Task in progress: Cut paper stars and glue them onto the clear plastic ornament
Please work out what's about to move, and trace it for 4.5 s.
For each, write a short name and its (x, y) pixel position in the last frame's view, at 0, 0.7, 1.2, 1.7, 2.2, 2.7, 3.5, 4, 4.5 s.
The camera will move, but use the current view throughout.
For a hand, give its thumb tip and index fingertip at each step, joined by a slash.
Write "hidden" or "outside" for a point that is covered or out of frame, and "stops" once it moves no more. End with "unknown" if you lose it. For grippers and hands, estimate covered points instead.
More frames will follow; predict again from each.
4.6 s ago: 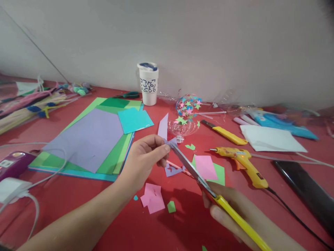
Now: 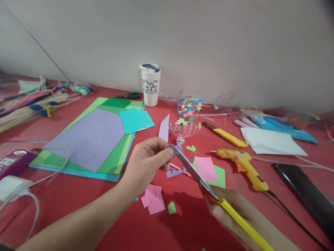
yellow and red handled scissors: (217, 198) (212, 197) (210, 197) (212, 197) (215, 198) (212, 177) (196, 170) (195, 172) (195, 172)
yellow hot glue gun: (242, 161) (242, 161) (242, 161) (242, 161) (242, 161) (242, 161) (242, 161) (242, 161) (242, 150)
small purple paper star: (175, 148) (175, 148) (175, 147) (175, 148) (176, 150) (171, 152) (167, 145) (174, 154) (179, 142)
left hand: (173, 150)/(172, 157) (173, 149)/(170, 156) (174, 149)/(170, 157) (174, 149)/(171, 156) (175, 149)/(171, 157) (173, 153)/(170, 155) (168, 147)/(170, 146) (177, 155)/(177, 158) (183, 159)/(177, 162)
right hand: (211, 206)/(215, 218) (203, 205)/(212, 219) (203, 202)/(209, 218) unknown

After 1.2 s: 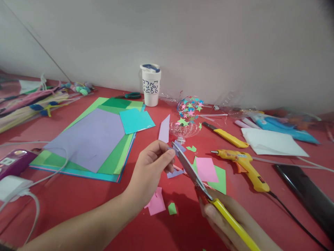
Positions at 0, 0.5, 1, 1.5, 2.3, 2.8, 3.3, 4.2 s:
yellow and red handled scissors: (211, 198) (213, 198) (216, 199) (212, 178) (197, 170) (195, 173) stops
yellow hot glue gun: (243, 161) (243, 161) (243, 161) (243, 161) (243, 161) (243, 161) (243, 150) (243, 122)
small purple paper star: (175, 148) (176, 148) (176, 150) (171, 153) (168, 145) (174, 154) (180, 143) (191, 117)
left hand: (175, 150)/(171, 158) (175, 150)/(171, 157) (176, 150)/(172, 157) (174, 153)/(171, 155) (168, 147)/(171, 146) (178, 156)/(178, 158) (183, 159)/(178, 163) (195, 118)/(186, 115)

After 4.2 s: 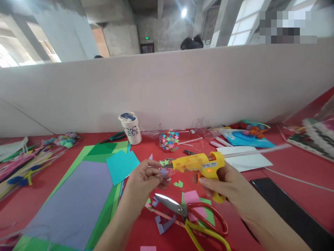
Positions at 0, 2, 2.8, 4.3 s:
yellow hot glue gun: (205, 166) (214, 183) (214, 182) hidden
left hand: (167, 173)/(161, 168) (163, 168)/(160, 165) (165, 170)/(161, 166) (163, 167)/(160, 164)
right hand: (198, 176)/(200, 171) (198, 185)/(203, 197) (199, 186)/(196, 196) unknown

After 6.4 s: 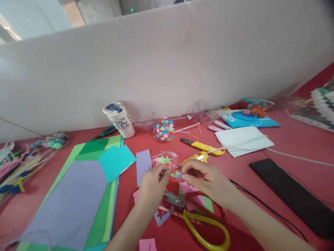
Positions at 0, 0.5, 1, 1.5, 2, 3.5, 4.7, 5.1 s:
small purple paper star: (180, 176) (188, 183) (190, 178) (191, 181) (189, 183) (185, 186) (184, 186) (183, 183)
clear plastic ornament with green stars: (166, 163) (178, 180) (178, 178) stops
left hand: (168, 172)/(171, 177) (177, 195)/(181, 196) (184, 188)/(186, 192) (186, 189)/(189, 192) (187, 188)/(190, 191) (186, 191)/(187, 194) (186, 192)/(182, 193) (183, 188)/(183, 189)
right hand: (185, 176)/(186, 181) (192, 180)/(195, 188) (190, 174)/(194, 179) (190, 180)/(194, 184) (187, 181)/(193, 187) (188, 189)/(191, 191) (189, 193)/(190, 192) (188, 189)/(188, 188)

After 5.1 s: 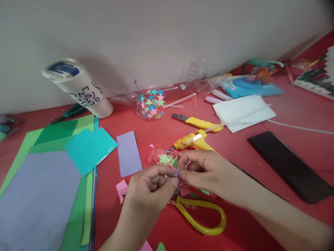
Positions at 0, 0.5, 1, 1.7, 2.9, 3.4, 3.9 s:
left hand: (177, 179)/(177, 178) (168, 177)/(164, 182) (174, 177)/(174, 181) (151, 171)/(150, 175) (137, 186)/(134, 191) (128, 193)/(125, 200) (114, 193)/(119, 187)
right hand: (182, 178)/(183, 179) (182, 166)/(182, 177) (182, 159)/(180, 167) (192, 150)/(188, 157) (200, 170)/(215, 176) (190, 188)/(214, 215) (172, 208)/(157, 204)

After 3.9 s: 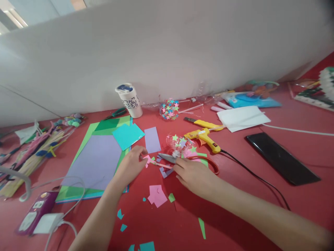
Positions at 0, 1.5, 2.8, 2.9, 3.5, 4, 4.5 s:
yellow and red handled scissors: (176, 162) (185, 166) stops
small purple paper star: hidden hidden hidden (159, 157) (178, 179) (170, 157) (148, 139)
pink patterned pencil: (167, 166) (175, 168) (175, 178) stops
left hand: (145, 158)/(147, 156) (154, 162)/(155, 163) (169, 169)/(166, 170) (168, 170)/(167, 173) (172, 174)/(175, 180) (165, 157)/(166, 161) (148, 138)/(145, 140)
right hand: (181, 171)/(171, 170) (193, 179)/(190, 173) (192, 175)/(189, 174) (191, 175)/(188, 174) (181, 178)/(181, 181) (186, 162)/(186, 169) (205, 175)/(190, 171)

